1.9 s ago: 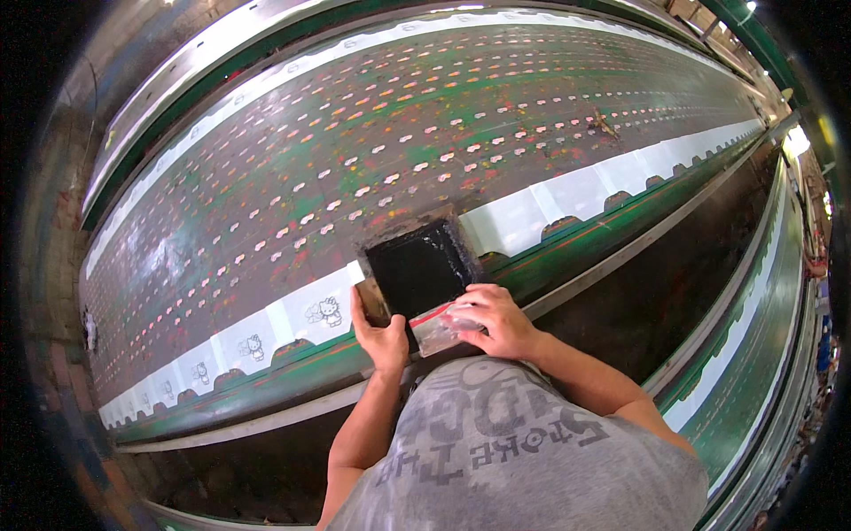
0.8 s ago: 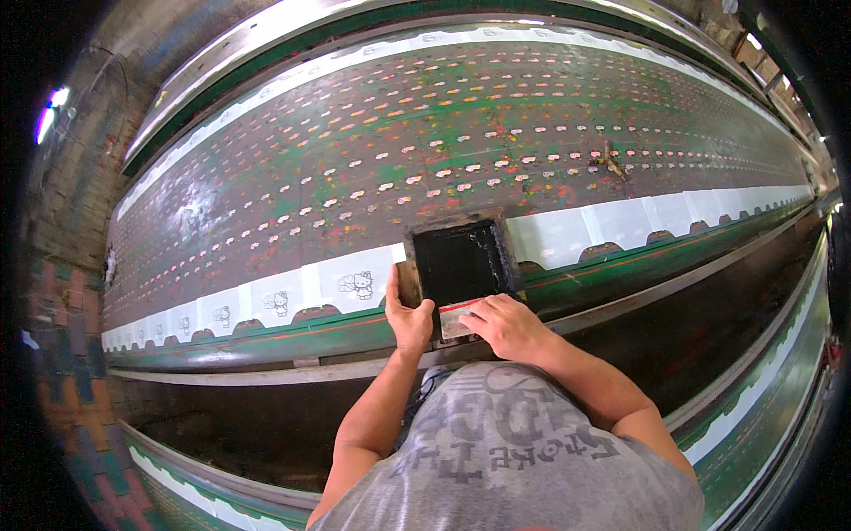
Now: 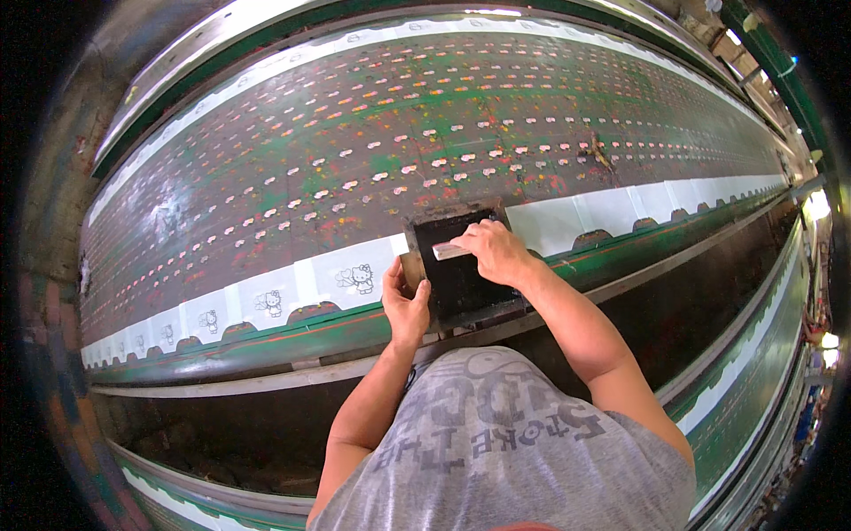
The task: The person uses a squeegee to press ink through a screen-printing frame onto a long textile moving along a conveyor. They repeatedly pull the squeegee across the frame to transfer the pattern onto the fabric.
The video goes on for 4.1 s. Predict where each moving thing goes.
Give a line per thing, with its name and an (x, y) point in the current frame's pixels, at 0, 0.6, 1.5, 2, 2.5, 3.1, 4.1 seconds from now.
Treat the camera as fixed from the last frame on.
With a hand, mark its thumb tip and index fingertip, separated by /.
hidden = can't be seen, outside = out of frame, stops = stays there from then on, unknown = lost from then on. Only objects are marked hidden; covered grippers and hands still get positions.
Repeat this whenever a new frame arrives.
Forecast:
square screen-printing frame with black ink: (464, 267) (461, 260) (555, 236) (545, 239) (550, 246) (550, 237) (616, 220)
small squeegee with red blade: (460, 247) (468, 306) (567, 275) (556, 246) (547, 227) (562, 276) (629, 255)
left hand: (425, 282)/(398, 257) (429, 291)/(393, 257) (518, 266)/(489, 230) (515, 256)/(485, 231) (518, 257)/(490, 233) (518, 266)/(488, 233) (588, 246)/(567, 214)
right hand: (478, 252)/(457, 244) (487, 316)/(473, 302) (586, 280)/(577, 271) (570, 245)/(559, 243) (563, 231)/(547, 225) (575, 285)/(566, 272) (638, 258)/(630, 252)

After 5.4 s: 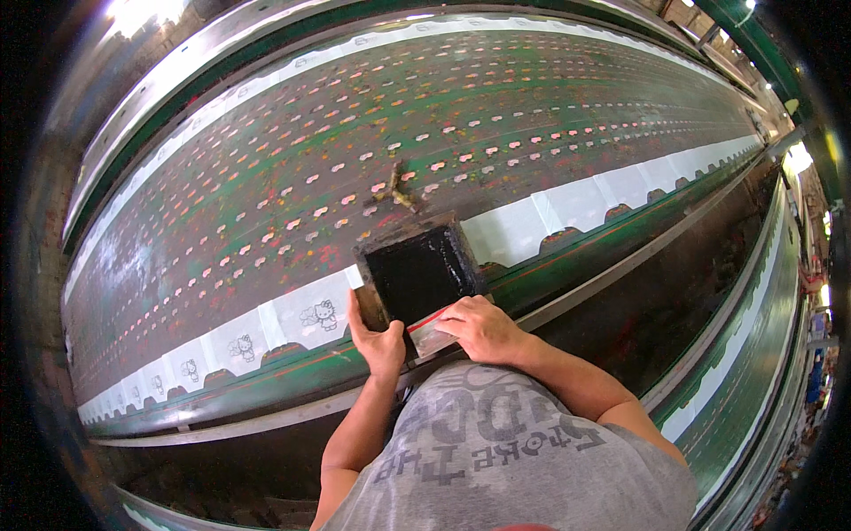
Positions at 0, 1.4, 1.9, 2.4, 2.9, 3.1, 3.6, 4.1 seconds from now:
square screen-printing frame with black ink: (420, 281) (507, 249) (510, 251) (514, 245) (575, 217) (586, 214) (577, 221) (584, 220)
small squeegee with red blade: (436, 331) (524, 258) (513, 247) (532, 287) (593, 255) (604, 249) (600, 239) (583, 205)
left hand: (391, 323)/(350, 290) (483, 279)/(443, 247) (486, 273)/(446, 252) (485, 282)/(445, 251) (549, 254)/(518, 223) (559, 249)/(529, 218) (559, 242)/(528, 217) (563, 234)/(532, 215)
right hand: (456, 335)/(441, 326) (544, 247)/(527, 249) (535, 247)/(513, 242) (553, 293)/(539, 282) (611, 256)/(604, 249) (619, 253)/(613, 246) (611, 234)/(602, 233) (599, 205)/(582, 200)

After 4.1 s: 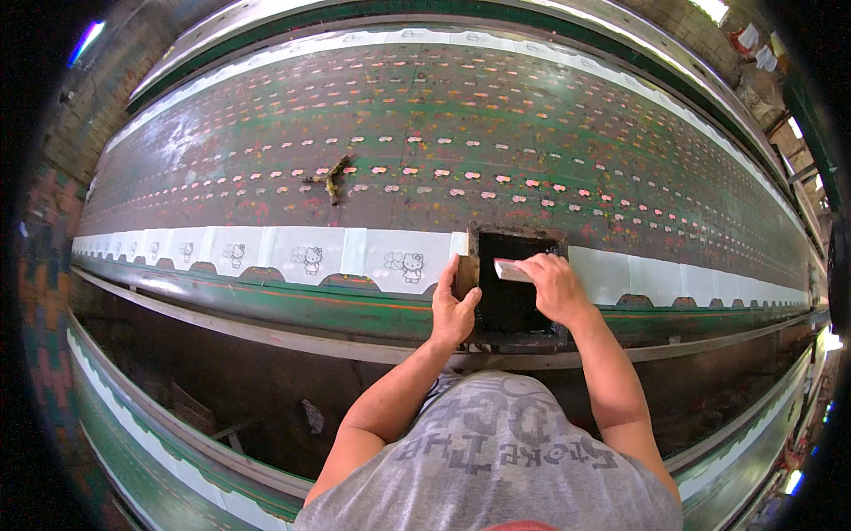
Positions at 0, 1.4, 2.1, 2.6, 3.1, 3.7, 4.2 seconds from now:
square screen-printing frame with black ink: (515, 288) (602, 291) (595, 294) (595, 292) (600, 288) (657, 292) (661, 294)
small squeegee with red blade: (519, 271) (606, 333) (602, 270) (600, 293) (598, 331) (656, 331) (663, 332)
left hand: (479, 290)/(457, 255) (559, 303)/(543, 260) (559, 304)/(545, 259) (559, 306)/(546, 263) (563, 306)/(547, 262) (625, 308)/(618, 270) (629, 308)/(620, 270)
right hand: (540, 280)/(520, 265) (612, 356)/(616, 338) (611, 277)/(602, 267) (612, 300)/(597, 289) (606, 345)/(603, 330) (666, 340)/(666, 329) (669, 339)/(666, 333)

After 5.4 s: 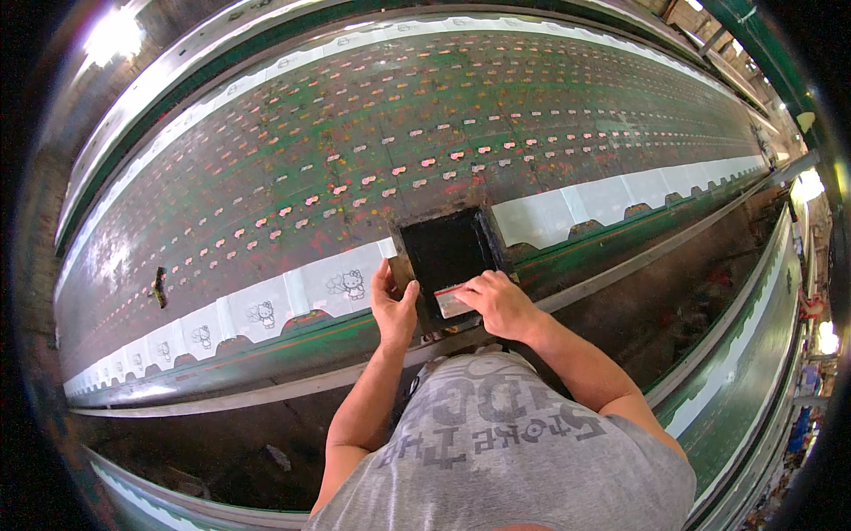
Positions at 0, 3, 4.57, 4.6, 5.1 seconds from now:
square screen-printing frame with black ink: (449, 264) (787, 340) (467, 255) (473, 254) (540, 229)
small squeegee with red blade: (461, 299) (777, 384) (479, 304) (484, 301) (555, 264)

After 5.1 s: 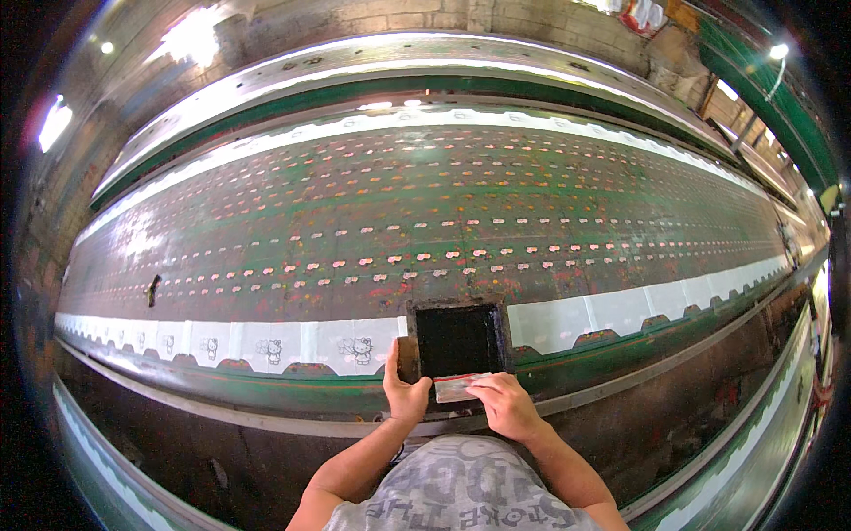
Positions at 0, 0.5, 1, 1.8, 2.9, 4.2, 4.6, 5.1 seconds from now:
square screen-printing frame with black ink: (457, 349) (463, 351) (468, 354) (461, 351) (548, 338) (552, 336) (583, 327) (623, 322)
small squeegee with red blade: (461, 388) (465, 389) (460, 314) (463, 395) (552, 377) (555, 378) (588, 370) (630, 356)
left hand: (423, 377)/(395, 338) (428, 375)/(402, 337) (426, 365)/(404, 335) (427, 374)/(400, 337) (518, 365)/(493, 329) (521, 362)/(496, 329) (554, 357)/(535, 321) (597, 347)/(580, 316)
right hand: (482, 399)/(470, 390) (479, 396)/(470, 389) (472, 323)/(458, 314) (471, 411)/(466, 395) (566, 386)/(560, 375) (567, 388)/(562, 373) (608, 376)/(604, 365) (646, 362)/(642, 352)

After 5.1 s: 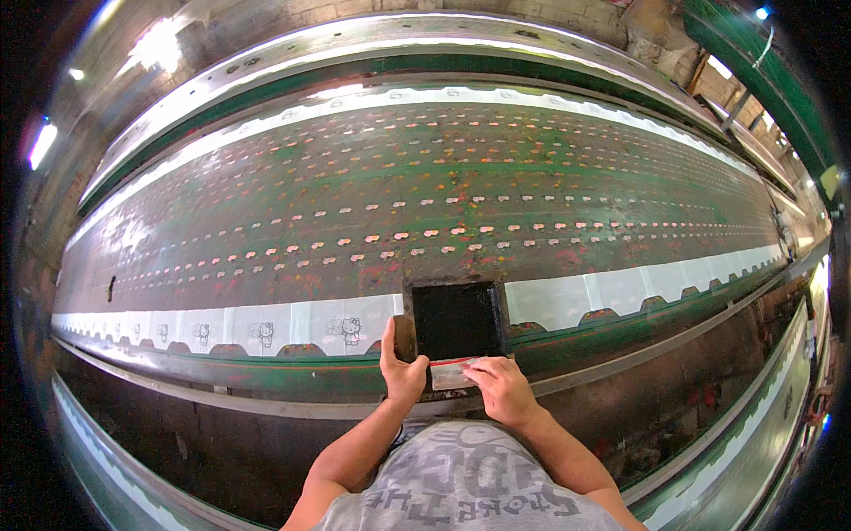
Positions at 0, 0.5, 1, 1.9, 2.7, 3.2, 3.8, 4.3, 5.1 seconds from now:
square screen-printing frame with black ink: (456, 328) (461, 331) (460, 337) (480, 323) (557, 314) (550, 317) (553, 321) (554, 315) (619, 300)
small squeegee with red blade: (457, 373) (471, 360) (457, 304) (485, 373) (563, 356) (562, 340) (554, 309) (563, 353) (625, 337)
left hand: (418, 355)/(391, 317) (426, 350)/(398, 314) (421, 346)/(399, 315) (442, 352)/(415, 309) (515, 339)/(491, 302) (521, 339)/(495, 304) (519, 332)/(498, 307) (525, 335)/(498, 305) (589, 328)/(570, 296)
right hand: (479, 384)/(467, 372) (487, 357)/(478, 355) (474, 309)/(457, 299) (524, 365)/(528, 349) (578, 375)/(577, 357) (576, 338)/(567, 336) (572, 315)/(553, 305) (573, 361)/(563, 350) (639, 343)/(636, 332)

